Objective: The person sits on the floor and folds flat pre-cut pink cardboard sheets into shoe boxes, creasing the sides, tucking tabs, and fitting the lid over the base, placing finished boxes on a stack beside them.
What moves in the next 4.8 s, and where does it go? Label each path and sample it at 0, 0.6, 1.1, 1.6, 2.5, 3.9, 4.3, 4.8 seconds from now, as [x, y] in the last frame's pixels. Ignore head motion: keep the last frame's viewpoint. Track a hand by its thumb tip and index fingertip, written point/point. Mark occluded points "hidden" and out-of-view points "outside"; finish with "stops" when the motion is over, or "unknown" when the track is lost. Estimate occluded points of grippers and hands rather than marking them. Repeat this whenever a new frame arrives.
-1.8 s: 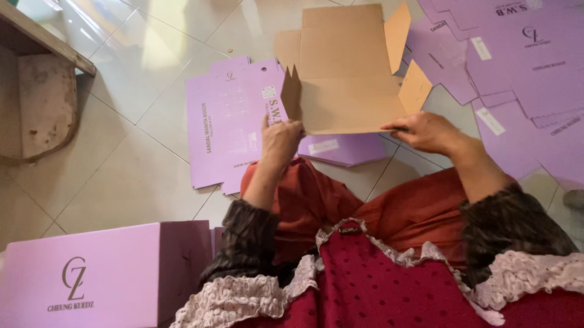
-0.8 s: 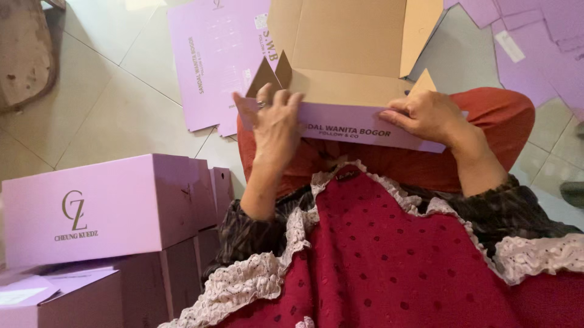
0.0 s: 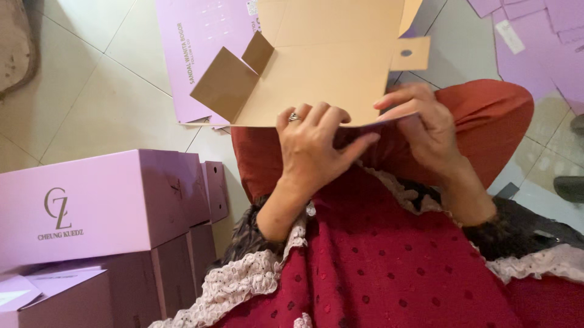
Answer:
pink cardboard shoe box blank with brown inside: [324, 46] [319, 50] [327, 49] [315, 42] [318, 41] [331, 32] [338, 30] [340, 29]
left hand: [370, 136]/[341, 127] [344, 115]/[321, 149] [353, 133]/[325, 134] [330, 106]/[318, 115] [306, 127]/[297, 134] [357, 78]/[345, 86] [355, 79]/[345, 85] [351, 76]/[344, 83]
right hand: [397, 112]/[383, 120] [368, 101]/[380, 38] [364, 106]/[358, 94] [356, 119]/[363, 95] [385, 88]/[394, 82] [370, 106]/[369, 106] [363, 105]/[363, 108] [360, 96]/[361, 103]

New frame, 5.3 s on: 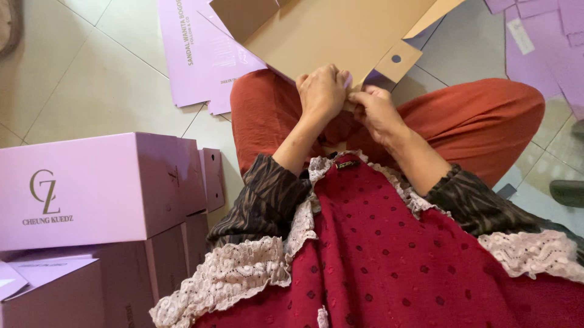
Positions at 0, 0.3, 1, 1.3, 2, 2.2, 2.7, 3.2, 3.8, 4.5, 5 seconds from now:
pink cardboard shoe box blank with brown inside: [345, 20] [344, 22] [357, 22] [370, 21] [375, 27] [375, 25] [371, 23] [370, 23] [372, 13] [355, 19] [352, 26]
left hand: [343, 72]/[339, 81] [340, 74]/[335, 83] [347, 105]/[342, 98] [343, 124]/[347, 104] [345, 122]/[343, 118] [343, 123]/[346, 123] [330, 118]/[332, 118] [331, 118]/[335, 112] [351, 95]/[344, 97] outside unknown
right hand: [352, 93]/[350, 94] [349, 94]/[346, 95] [354, 92]/[366, 101] [350, 111]/[345, 110] [348, 112]/[349, 109] [356, 119]/[354, 116] [346, 101]/[341, 98] [349, 113]/[346, 104] [365, 103]/[405, 65] [444, 89]/[429, 61] [463, 91]/[450, 58]

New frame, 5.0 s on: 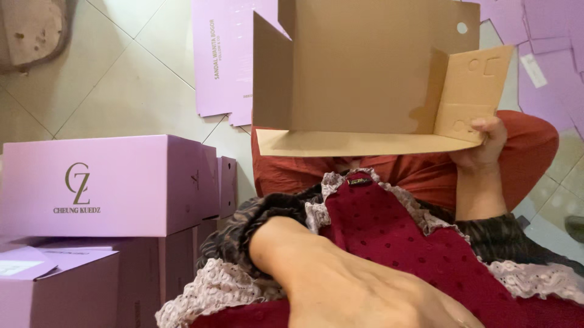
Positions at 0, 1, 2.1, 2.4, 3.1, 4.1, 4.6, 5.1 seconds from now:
pink cardboard shoe box blank with brown inside: [370, 53] [318, 93] [305, 90] [311, 94] [305, 91] [298, 85] [304, 84] [299, 80]
right hand: [476, 120]/[464, 88] [461, 64]/[443, 61] [433, 112]/[473, 103] [444, 91]/[481, 89] [388, 122]/[391, 104] [388, 108]/[406, 69] [411, 91]/[403, 55] [395, 110]/[407, 60]

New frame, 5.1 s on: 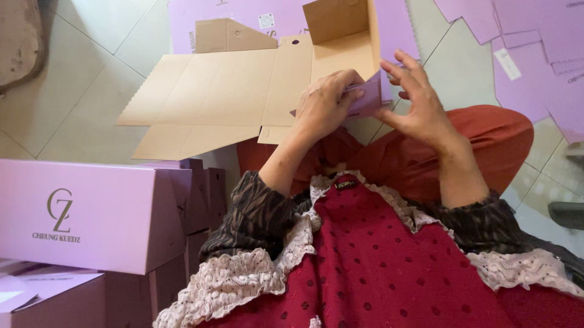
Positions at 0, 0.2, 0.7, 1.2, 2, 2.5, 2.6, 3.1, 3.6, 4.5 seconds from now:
pink cardboard shoe box blank with brown inside: [281, 87] [281, 87] [273, 86] [264, 83] [265, 85] [268, 86] [269, 86] [272, 87] stops
left hand: [361, 93]/[359, 86] [371, 106]/[365, 104] [377, 100]/[367, 102] [367, 126]/[363, 122] [370, 112]/[366, 111] [368, 95]/[365, 95] [368, 97]/[362, 98] [368, 100]/[361, 101] [368, 99]/[361, 102] [369, 101]/[368, 104]
right hand: [378, 110]/[385, 61] [368, 117]/[386, 68] [377, 116]/[388, 118] [371, 128]/[358, 140] [374, 122]/[369, 125] [376, 118]/[373, 118] [375, 118]/[373, 119] [377, 123]/[374, 125] [377, 118]/[375, 121] [372, 120]/[372, 128]

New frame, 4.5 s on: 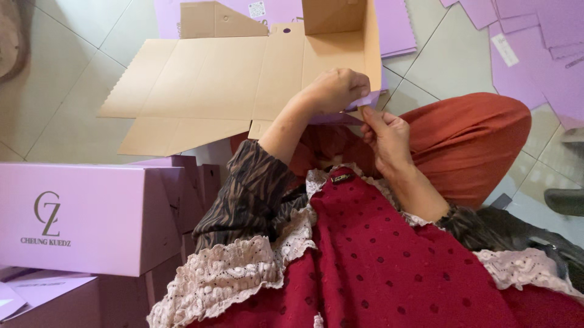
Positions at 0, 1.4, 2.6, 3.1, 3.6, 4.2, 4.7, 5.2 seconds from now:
pink cardboard shoe box blank with brown inside: [268, 78] [289, 82] [292, 75] [292, 74] [288, 75] [285, 77] [296, 79] [297, 80]
left hand: [365, 91]/[363, 93] [337, 168]/[340, 161] [320, 177]/[319, 170] [318, 177]/[317, 172] [321, 173]/[321, 168] [318, 175]/[320, 170] [279, 183]/[284, 175] [201, 124]/[216, 109]
right hand: [368, 110]/[368, 119] [345, 167]/[347, 172] [329, 170]/[331, 172] [325, 170]/[328, 173] [331, 186]/[334, 170] [328, 184]/[331, 173] [410, 99]/[414, 85] [428, 102]/[423, 85]

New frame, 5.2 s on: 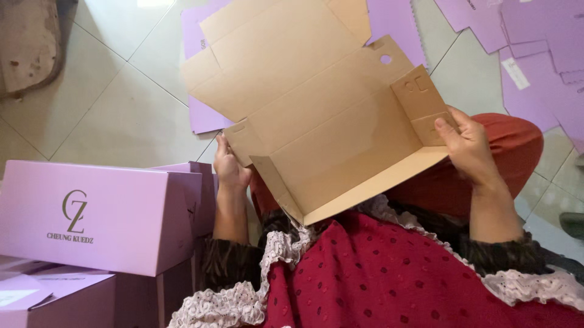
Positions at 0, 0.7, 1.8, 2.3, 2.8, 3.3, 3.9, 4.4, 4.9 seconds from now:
pink cardboard shoe box blank with brown inside: [310, 96] [305, 70] [355, 81] [347, 79] [359, 81] [366, 84] [363, 81] [353, 92] [288, 53]
left hand: [215, 134]/[231, 121] [243, 102]/[240, 90] [262, 95]/[280, 75] [225, 43]/[251, 26] [261, 46]/[269, 37] [285, 47]/[288, 39] [284, 71]/[262, 20] [280, 89]/[275, 63] [249, 79]/[235, 73]
right hand: [438, 121]/[434, 105] [478, 110]/[435, 103] [437, 82]/[440, 81] [424, 79]/[425, 81] [422, 83]/[425, 90] outside outside [448, 70]/[447, 45] [404, 126]/[414, 79]

